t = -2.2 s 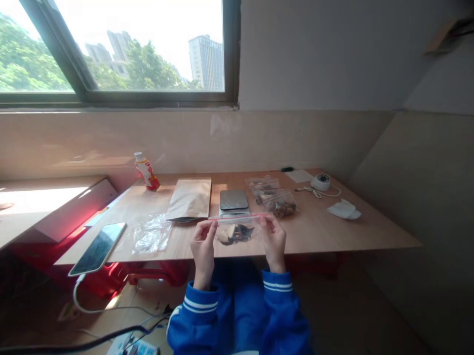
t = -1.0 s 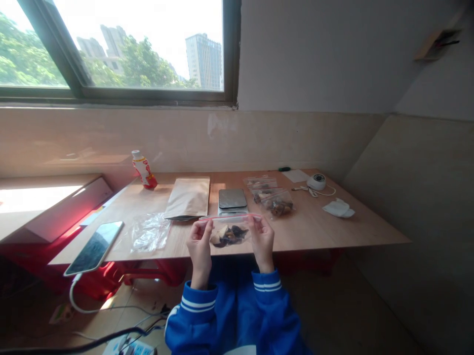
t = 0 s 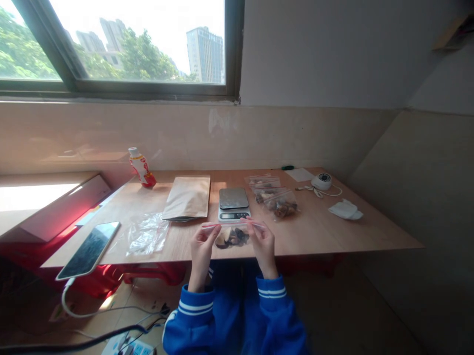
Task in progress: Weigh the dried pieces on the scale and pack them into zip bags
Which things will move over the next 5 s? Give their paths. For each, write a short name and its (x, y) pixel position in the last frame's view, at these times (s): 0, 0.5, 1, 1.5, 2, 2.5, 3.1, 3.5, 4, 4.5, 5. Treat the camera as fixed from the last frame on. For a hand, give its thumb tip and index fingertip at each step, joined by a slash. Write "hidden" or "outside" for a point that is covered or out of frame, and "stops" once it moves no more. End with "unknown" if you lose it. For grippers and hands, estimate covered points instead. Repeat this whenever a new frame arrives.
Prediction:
clear zip bag filled with dried pieces: (233, 235) (235, 236) (234, 235) (237, 237) (236, 236) (235, 237) (234, 233) (234, 238) (232, 240) (269, 213) (282, 218)
left hand: (220, 227)/(219, 226) (226, 226)/(226, 226) (224, 225)/(224, 224) (231, 227)/(232, 227) (230, 226)/(231, 231) (234, 230)/(233, 234) (232, 224)/(232, 225) (211, 222)/(222, 229) (205, 224)/(215, 221) (202, 221)/(207, 219) (184, 227)/(183, 220)
right hand: (248, 224)/(245, 225) (246, 225)/(241, 224) (245, 225)/(242, 227) (242, 227)/(240, 227) (242, 225)/(240, 226) (237, 227)/(235, 227) (238, 223)/(233, 223) (256, 219)/(243, 222) (256, 220)/(240, 224) (275, 220)/(277, 215) (278, 223)/(292, 214)

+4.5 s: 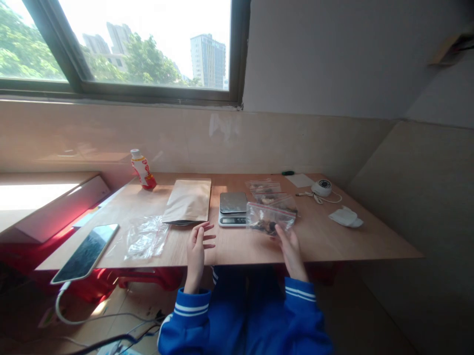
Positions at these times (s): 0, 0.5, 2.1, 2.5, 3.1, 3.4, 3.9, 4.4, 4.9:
clear zip bag filled with dried pieces: (270, 219) (283, 225) (279, 218) stops
brown kraft paper pouch: (189, 202) (189, 202) (194, 208) (196, 207) (199, 205) stops
dried brown pieces: hidden hidden hidden hidden hidden hidden (210, 210) (212, 210) (234, 196)
left hand: (203, 226)/(208, 224) (185, 231)/(183, 224) (190, 221)/(192, 216) (190, 218)/(191, 214) (195, 214)/(197, 211) (197, 210)/(199, 208) (199, 207)/(201, 204) (198, 203)/(199, 202) (185, 202)/(185, 200)
right hand: (276, 226)/(278, 221) (278, 229)/(292, 220) (192, 215)/(185, 216) (203, 226)/(195, 228) (208, 223)/(198, 223) (210, 219)/(201, 222) (213, 223)/(202, 222) (218, 222)/(207, 220) (237, 198)/(235, 198)

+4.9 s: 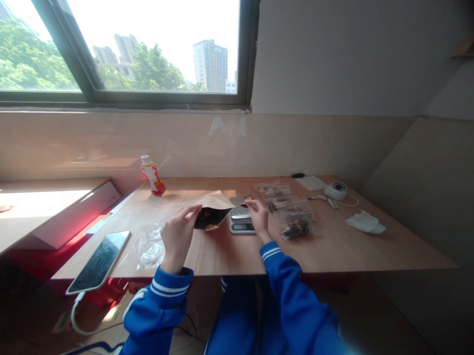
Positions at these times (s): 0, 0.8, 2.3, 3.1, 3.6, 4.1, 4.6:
left hand: (198, 209)/(198, 206) (200, 213)/(200, 209) (200, 211)/(202, 209) (206, 213)/(206, 210) (209, 223)/(211, 218) (204, 220)/(207, 216) (191, 213)/(191, 209)
right hand: (248, 203)/(246, 203) (252, 205)/(248, 200) (226, 224)/(219, 219) (250, 217)/(242, 218) (197, 217)/(195, 225) (208, 230)/(201, 226) (239, 227)/(238, 215)

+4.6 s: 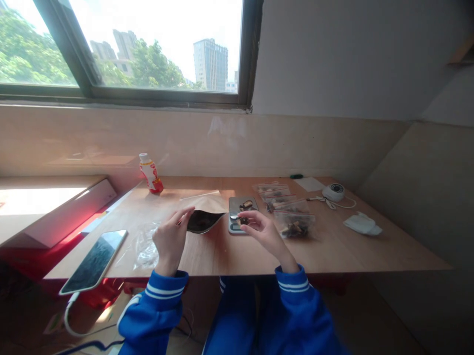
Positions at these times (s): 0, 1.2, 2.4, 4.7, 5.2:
dried brown pieces: (244, 220) (238, 208) hidden hidden hidden
left hand: (190, 213)/(191, 209) (192, 220)/(194, 216) (200, 223)/(200, 219) (201, 226)/(203, 221) (203, 226)/(205, 221)
right hand: (240, 227)/(238, 215) (237, 198)/(237, 199) unknown

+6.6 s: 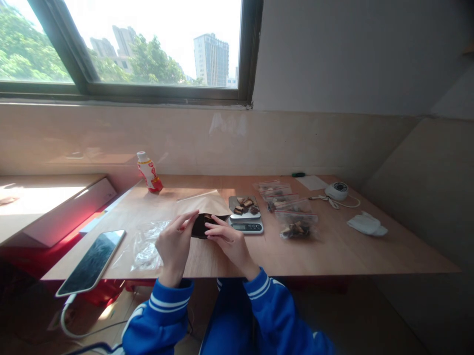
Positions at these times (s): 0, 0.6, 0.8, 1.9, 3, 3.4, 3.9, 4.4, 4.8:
dried brown pieces: (208, 219) (210, 222) (213, 218) (231, 198) (254, 192) (256, 206) (248, 207) hidden hidden
small dark dried piece: hidden hidden hidden hidden hidden hidden hidden (252, 213) (263, 212)
left hand: (193, 218)/(195, 212) (196, 216)/(198, 211) (195, 216)/(196, 211) (183, 221)/(184, 217) stops
right hand: (210, 236)/(203, 234) (211, 237)/(201, 234) (214, 235)/(204, 231) (231, 194)/(233, 193) (257, 189)/(259, 188) (258, 203)/(260, 204) (248, 206)/(249, 207) (253, 206)/(254, 208) (266, 207)/(266, 208)

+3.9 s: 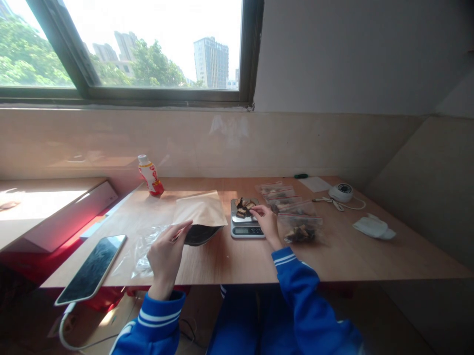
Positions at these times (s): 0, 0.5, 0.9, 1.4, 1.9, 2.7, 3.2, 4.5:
empty clear zip bag: hidden hidden hidden hidden hidden hidden (158, 243) (228, 221)
small dark dried piece: hidden (255, 217) (266, 216) (264, 221) (255, 218) hidden hidden hidden
left hand: (187, 227)/(188, 223) (187, 227)/(188, 223) (188, 228)/(189, 223) (188, 228)/(189, 223) (190, 229)/(190, 224) (193, 227)/(194, 224) (168, 245)/(166, 241) (223, 228)/(226, 224)
right hand: (251, 209)/(252, 210) (257, 209)/(257, 211) (269, 211)/(270, 211) (267, 218)/(269, 220) (258, 215)/(260, 219) (273, 225)/(267, 228) (292, 239)/(286, 240) (231, 223)/(232, 228)

